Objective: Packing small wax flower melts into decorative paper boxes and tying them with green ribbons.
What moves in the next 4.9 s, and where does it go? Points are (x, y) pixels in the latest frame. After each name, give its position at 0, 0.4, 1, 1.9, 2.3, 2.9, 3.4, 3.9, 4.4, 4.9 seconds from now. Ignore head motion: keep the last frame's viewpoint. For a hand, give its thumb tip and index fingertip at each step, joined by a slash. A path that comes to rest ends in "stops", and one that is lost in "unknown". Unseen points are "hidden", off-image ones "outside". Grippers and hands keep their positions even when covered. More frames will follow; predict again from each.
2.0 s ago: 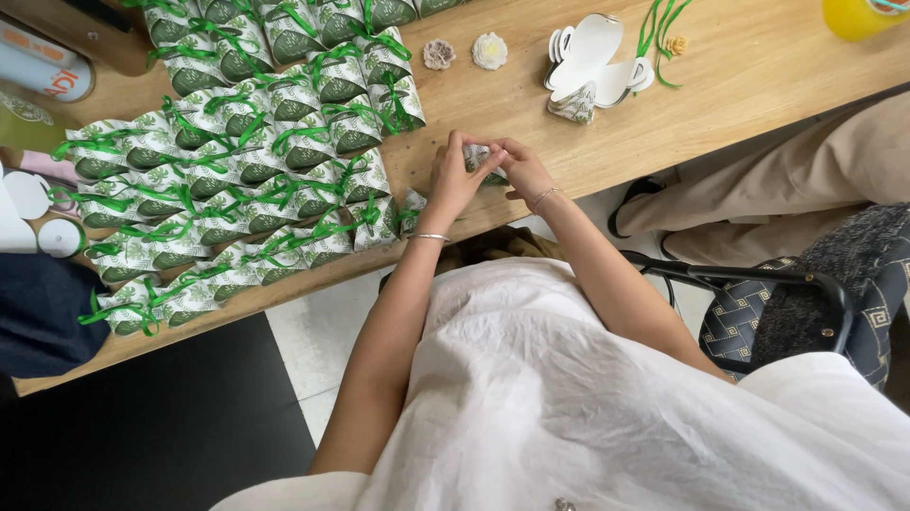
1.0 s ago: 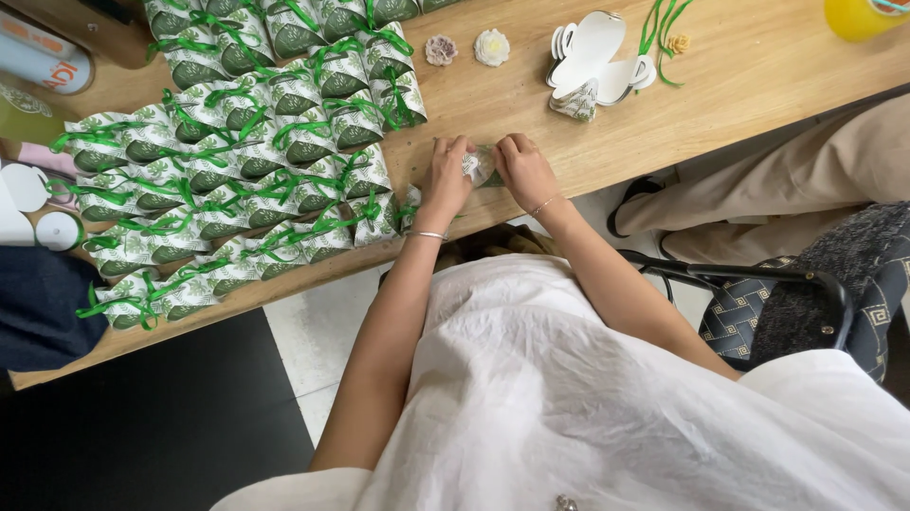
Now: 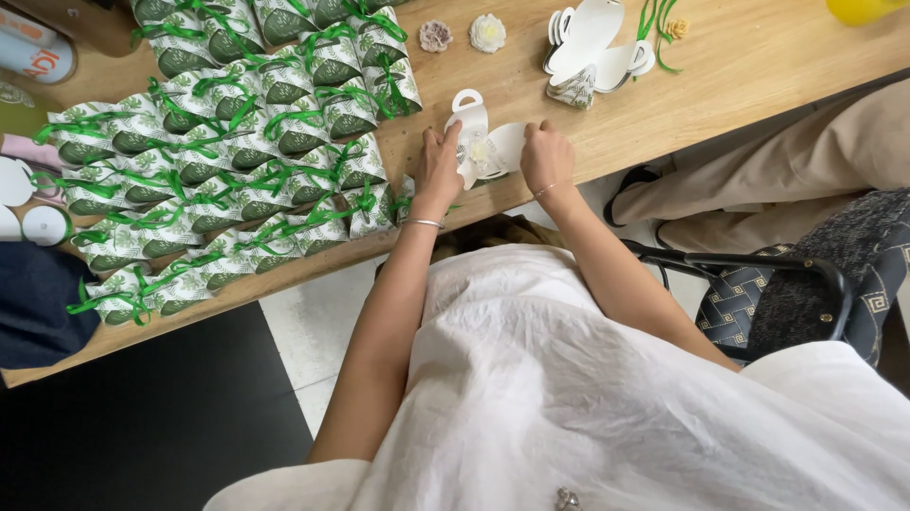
green and white paper gift box: (482, 148) (474, 144) (454, 124) (479, 156) stops
clear bag with printed note: (481, 156) (482, 151) (499, 106) (480, 99) (491, 117) (475, 108) (470, 105) (487, 112) (366, 103) (369, 117)
small cream wax flower: (481, 150) (486, 134) (496, 103) (478, 99) hidden hidden hidden (496, 128) (492, 63) (446, 51)
left hand: (450, 173)/(458, 122) (453, 174)/(454, 121) (444, 157)/(412, 91) (473, 109)/(468, 116) (470, 116)/(463, 105) (449, 107)/(441, 96) (442, 100)/(424, 92) (465, 103)/(453, 90) (339, 111)/(312, 95) (349, 137)/(336, 112)
right hand: (534, 140)/(529, 132) (473, 160)/(496, 138) (512, 105)/(503, 100) (501, 107)/(515, 86) (494, 118)/(485, 105) (513, 105)/(513, 91) (529, 98)/(498, 90) (509, 114)/(488, 109) (510, 65)/(494, 64) (451, 66)/(475, 77)

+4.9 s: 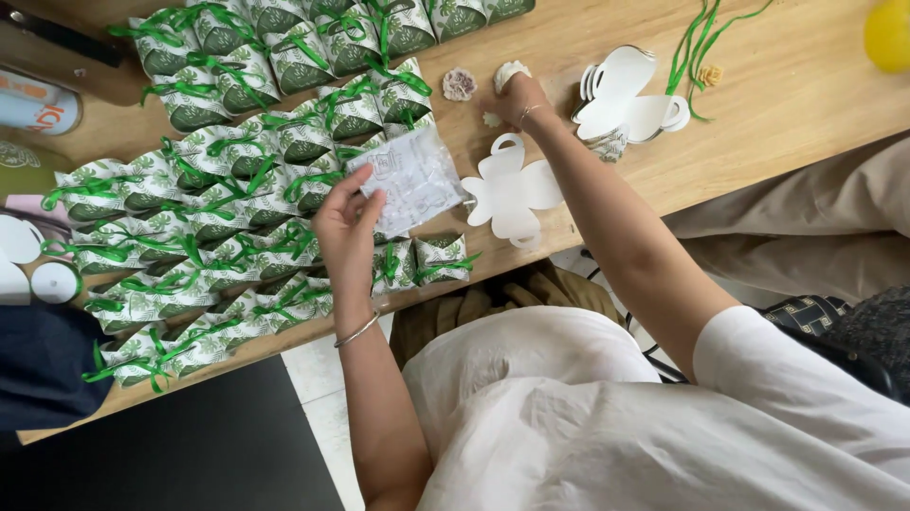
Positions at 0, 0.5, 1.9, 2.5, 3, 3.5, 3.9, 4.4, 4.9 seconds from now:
clear bag with printed note: (408, 180) (406, 119) (494, 214) (505, 226) (514, 198) (516, 221) (515, 188) (519, 205) (517, 183)
left hand: (383, 193)/(369, 168) (413, 169)/(366, 145) (507, 205)/(489, 188) (508, 234)/(496, 199) (492, 183)/(485, 198) (493, 186)/(463, 126) (522, 192)/(458, 130) (496, 170)/(487, 181) (470, 154)/(464, 165)
right hand: (477, 102)/(501, 112) (482, 116)/(455, 120) (509, 208)/(521, 198) (519, 229)/(543, 213) (564, 155)/(579, 114) (541, 186)/(540, 146) (546, 169)/(543, 166) (559, 162)/(562, 158) (592, 156)/(587, 142)

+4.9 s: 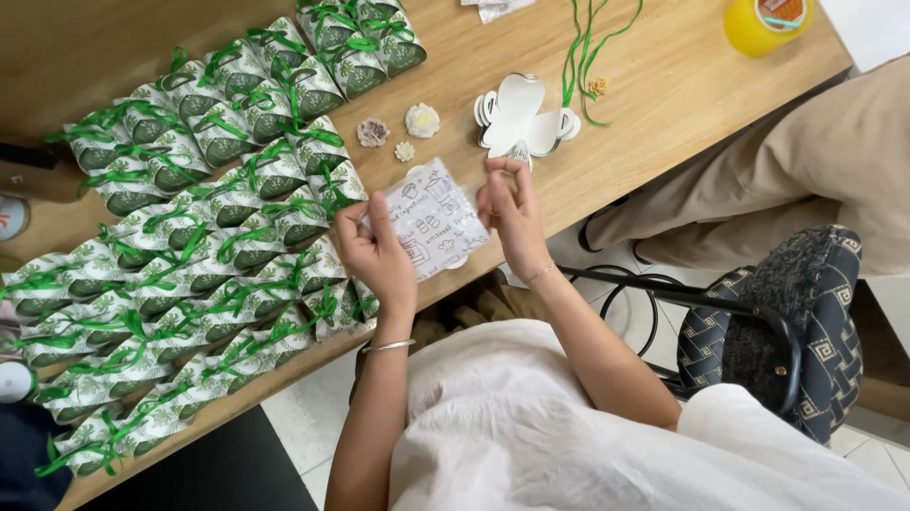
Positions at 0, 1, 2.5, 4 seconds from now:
green and white paper gift box: (399, 249) (399, 249) (536, 83) (546, 90)
clear bag with printed note: (431, 217) outside hidden hidden
left hand: (381, 199)/(380, 209) (385, 209)/(392, 212) (443, 172)/(430, 155) (385, 246)/(379, 235)
right hand: (491, 181)/(486, 169) outside (559, 147)/(549, 122) (555, 137)/(536, 130)

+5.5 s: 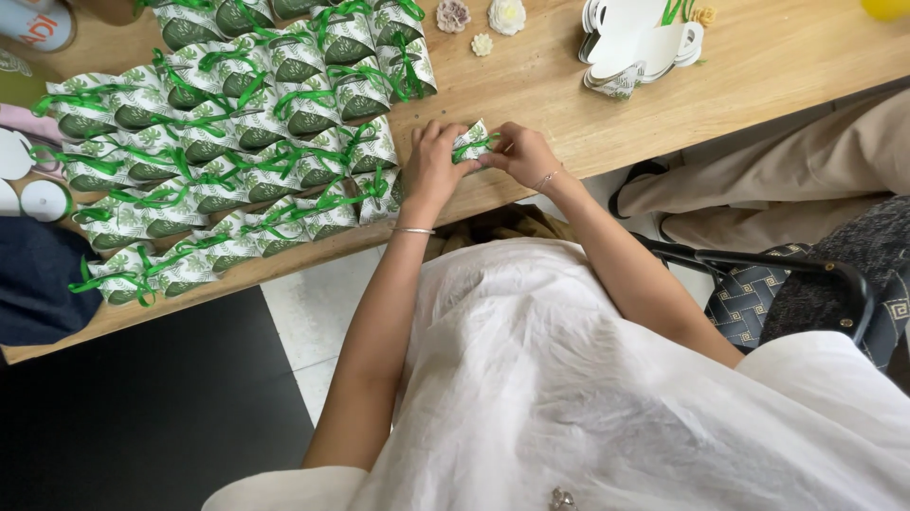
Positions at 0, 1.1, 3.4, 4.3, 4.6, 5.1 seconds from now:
green and white paper gift box: (472, 143) (470, 147) (494, 117) (483, 125) (471, 140) (468, 144)
green ribbon: (476, 143) (483, 110) outside outside stops
left hand: (477, 168)/(464, 132) (472, 168)/(461, 134) (484, 159)/(463, 129) (478, 151)/(461, 122) (466, 157)/(454, 127) (458, 152)/(443, 144)
right hand: (485, 158)/(495, 136) (477, 123)/(481, 124) outside (497, 95)/(498, 90) (474, 136)/(484, 129) (464, 154)/(466, 141)

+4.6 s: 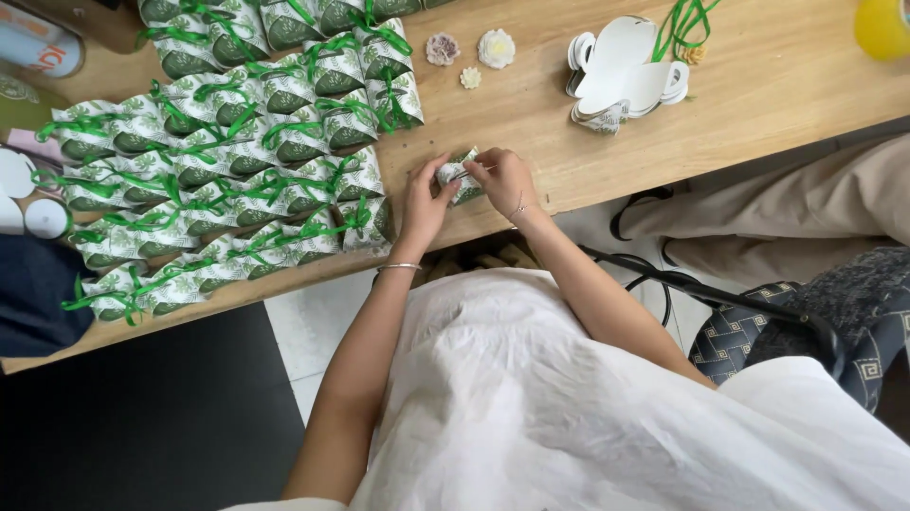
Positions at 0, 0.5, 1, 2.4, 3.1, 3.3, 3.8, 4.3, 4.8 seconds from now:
green and white paper gift box: (461, 176) (460, 183) (451, 198) (463, 201) (470, 203) (470, 201) (469, 198) (457, 187) (441, 233)
clear bag with printed note: hidden hidden hidden hidden hidden hidden (476, 176) (479, 177) (486, 138)
yellow wax melt: hidden hidden hidden hidden hidden hidden (476, 175) (478, 175) (486, 138)
left hand: (459, 185)/(447, 157) (452, 180)/(437, 172) (453, 192)/(448, 199) (468, 192)/(447, 170) (474, 181)/(461, 170) (472, 181)/(464, 170) (442, 203)/(457, 179) (435, 204)/(440, 151) (475, 129)/(463, 104)
right hand: (467, 165)/(477, 159) (456, 184)/(458, 171) (461, 186)/(458, 182) (508, 173)/(505, 173) (489, 166)/(498, 172) (487, 163)/(487, 171) (479, 188)/(492, 168) (474, 195)/(488, 174) (496, 148)/(489, 118)

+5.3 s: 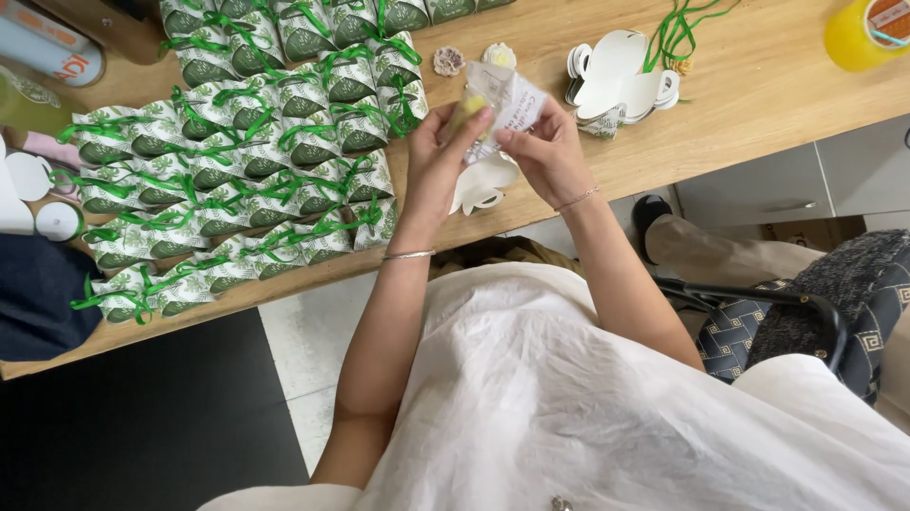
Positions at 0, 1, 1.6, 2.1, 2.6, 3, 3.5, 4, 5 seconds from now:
clear bag with printed note: (499, 111) (460, 113) (488, 133) (491, 140) (378, 121) (373, 129) (383, 134) (378, 143) (456, 141)
yellow wax melt: (471, 112) (428, 115) (464, 123) (495, 170) (523, 137) (558, 98) (533, 101) (524, 99) (499, 87)
left hand: (484, 118)/(482, 107) (462, 117)/(415, 83) (483, 133)/(451, 91) (493, 143)/(481, 113) (364, 128)/(341, 108) (353, 133)/(331, 115) (368, 134)/(349, 116) (371, 143)/(340, 119) (456, 133)/(423, 107)
right hand: (508, 124)/(512, 102) (514, 126)/(521, 135) (506, 162)/(493, 138) (511, 149)/(483, 139) (544, 124)/(515, 107) (594, 77)/(546, 93) (529, 103)/(537, 89) (510, 117)/(525, 83) (484, 100)/(473, 109)

